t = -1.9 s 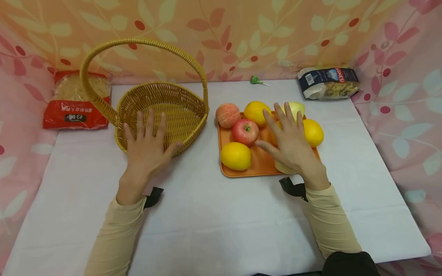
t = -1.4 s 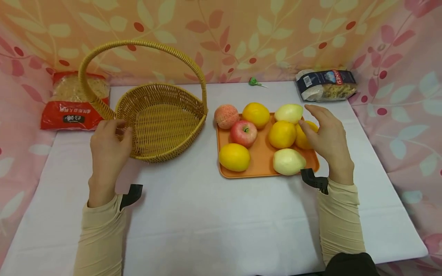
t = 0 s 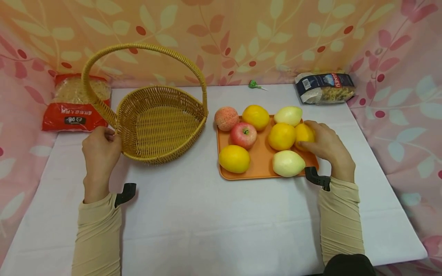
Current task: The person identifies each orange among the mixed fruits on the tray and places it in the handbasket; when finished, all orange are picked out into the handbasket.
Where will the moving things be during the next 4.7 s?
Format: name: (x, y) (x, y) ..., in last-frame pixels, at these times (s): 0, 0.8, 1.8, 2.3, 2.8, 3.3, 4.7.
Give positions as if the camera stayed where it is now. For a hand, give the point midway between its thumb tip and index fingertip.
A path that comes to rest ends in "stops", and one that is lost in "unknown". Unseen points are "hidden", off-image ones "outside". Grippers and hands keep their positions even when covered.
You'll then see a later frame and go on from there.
orange: (305, 136) (309, 129) (280, 116) (242, 112) (198, 116) (175, 118) (180, 124)
right hand: (301, 133) (309, 125) (280, 114) (238, 114) (193, 121) (168, 121) (172, 122)

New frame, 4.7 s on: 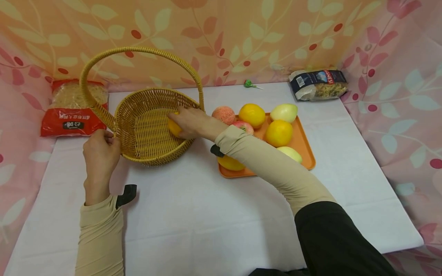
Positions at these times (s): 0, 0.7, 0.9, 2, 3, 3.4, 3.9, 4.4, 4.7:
orange: (279, 133) (279, 133) (279, 133) (278, 134) (277, 135) (273, 124) (228, 120) (181, 123) (160, 124)
right hand: (170, 123) (172, 118) (187, 115) (275, 130) (275, 131) (271, 121) (225, 118) (177, 121) (157, 122)

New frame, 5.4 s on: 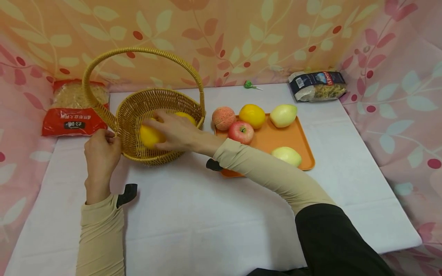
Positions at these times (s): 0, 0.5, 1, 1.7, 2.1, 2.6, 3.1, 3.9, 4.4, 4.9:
orange: (153, 134) (156, 141) (159, 141) (160, 141) (143, 113) stops
orange: (232, 157) (232, 157) (232, 157) (232, 157) (232, 157) (232, 157) (231, 156) (230, 157) (230, 158) (223, 150)
right hand: (146, 134) (148, 141) (152, 140) (153, 138) (163, 130) (216, 137) (227, 162) (226, 162) (227, 163) (218, 155)

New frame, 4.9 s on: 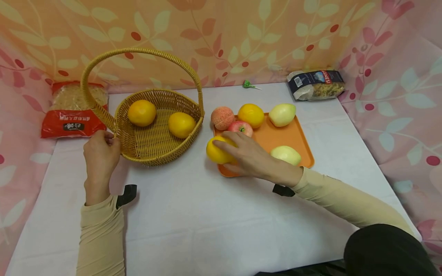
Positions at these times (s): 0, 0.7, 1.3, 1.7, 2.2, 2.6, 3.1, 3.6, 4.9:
orange: (222, 150) (179, 128) (162, 129) (157, 135) (160, 141) (161, 142) stops
right hand: (217, 155) (176, 130) (159, 130) (152, 137) (154, 140) (155, 143) (155, 142) (174, 133) (245, 109)

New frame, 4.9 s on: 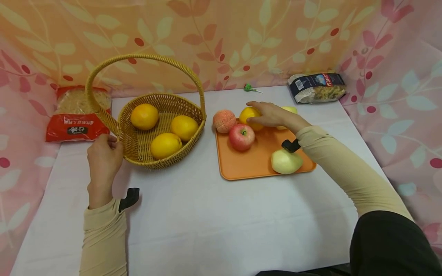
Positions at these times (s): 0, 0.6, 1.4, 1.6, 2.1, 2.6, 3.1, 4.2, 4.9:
orange: (251, 119) (251, 119) (248, 102) (236, 102) (190, 116) (156, 126) (149, 118) (156, 124) (156, 124)
right hand: (247, 112) (246, 113) (246, 96) (232, 96) (185, 114) (149, 123) (146, 114) (148, 120) (147, 121)

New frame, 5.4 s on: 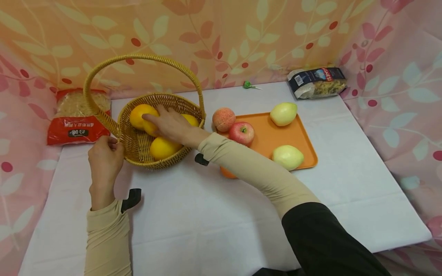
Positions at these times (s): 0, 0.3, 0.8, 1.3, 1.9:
orange: (154, 125) (154, 125) (155, 125) (137, 125) (133, 141)
right hand: (145, 122) (144, 122) (146, 122) (132, 127) (128, 141)

